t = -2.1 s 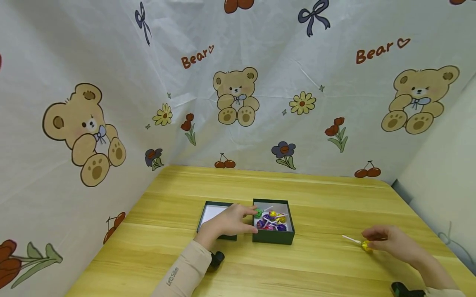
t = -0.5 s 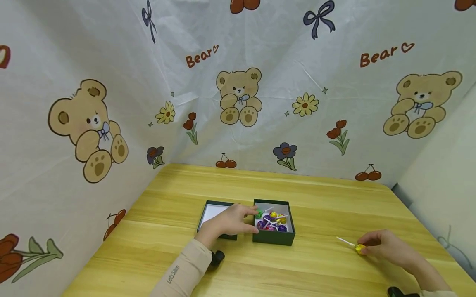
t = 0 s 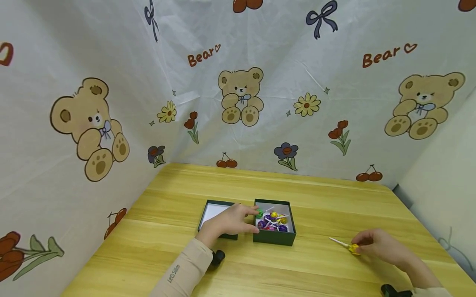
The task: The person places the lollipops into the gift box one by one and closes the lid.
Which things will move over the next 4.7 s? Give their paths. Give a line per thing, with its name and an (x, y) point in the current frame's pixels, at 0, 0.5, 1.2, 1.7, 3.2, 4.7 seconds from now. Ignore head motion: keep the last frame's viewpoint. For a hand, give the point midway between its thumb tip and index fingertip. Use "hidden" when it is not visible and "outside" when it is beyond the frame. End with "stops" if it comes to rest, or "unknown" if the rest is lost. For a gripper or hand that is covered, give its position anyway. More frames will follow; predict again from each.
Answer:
yellow lollipop with white stick: (350, 247) (331, 227) (298, 213) (283, 214) (282, 216) hidden
left hand: (263, 223) (263, 223) (263, 223) (263, 223) (264, 222) (205, 222)
right hand: (358, 248) (336, 230) (304, 216) (290, 217) (286, 216) (237, 225)

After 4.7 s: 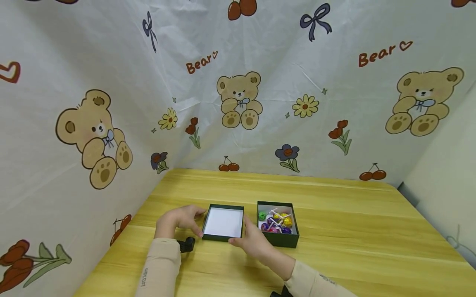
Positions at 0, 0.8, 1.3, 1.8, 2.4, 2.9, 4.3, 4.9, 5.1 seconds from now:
green gift box lid with white lining: (224, 223) (222, 223) (227, 205) (249, 188) (277, 192) (282, 190) (280, 207) (281, 213) (281, 214)
left hand: (207, 225) (207, 228) (213, 209) (236, 191) (260, 199) (262, 198) (263, 216) (263, 223) (263, 224)
right hand: (239, 228) (240, 230) (246, 215) (276, 192) (305, 190) (312, 191) (302, 221) (303, 228) (303, 229)

